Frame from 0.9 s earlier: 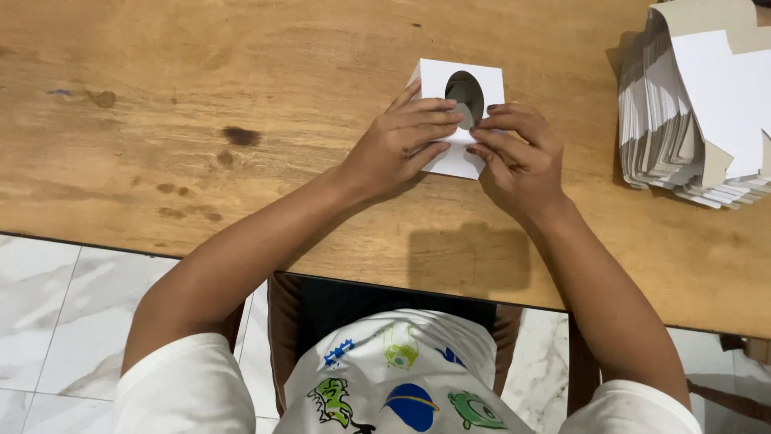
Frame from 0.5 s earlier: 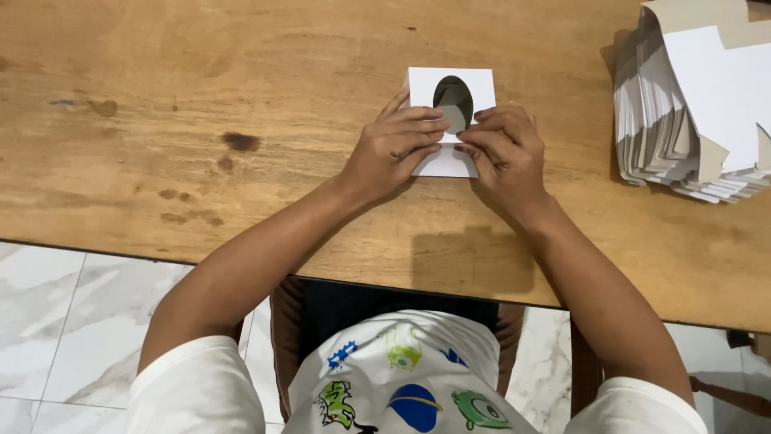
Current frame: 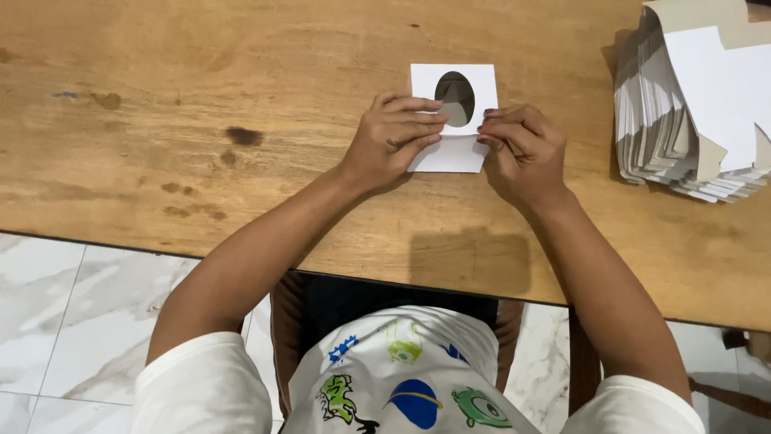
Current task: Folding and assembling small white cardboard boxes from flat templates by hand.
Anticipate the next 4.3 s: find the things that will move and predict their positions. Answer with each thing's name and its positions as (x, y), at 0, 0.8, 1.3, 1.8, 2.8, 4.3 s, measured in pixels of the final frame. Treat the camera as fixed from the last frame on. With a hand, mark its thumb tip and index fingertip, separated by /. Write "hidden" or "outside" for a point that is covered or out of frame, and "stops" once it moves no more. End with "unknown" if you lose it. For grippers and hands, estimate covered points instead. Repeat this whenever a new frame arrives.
white cardboard box with oval window: (452, 117) (461, 147) (463, 146) (465, 153) (466, 159) (477, 16)
left hand: (441, 137)/(446, 131) (450, 182)/(437, 97) (443, 202)/(448, 115) (451, 195)/(455, 122) (442, 176)/(465, 135) (437, 41)/(448, 9)
right hand: (480, 131)/(479, 132) (492, 160)/(480, 125) (481, 168)/(463, 159) (455, 170)/(461, 174) (469, 189)/(452, 184) (503, 47)/(507, 13)

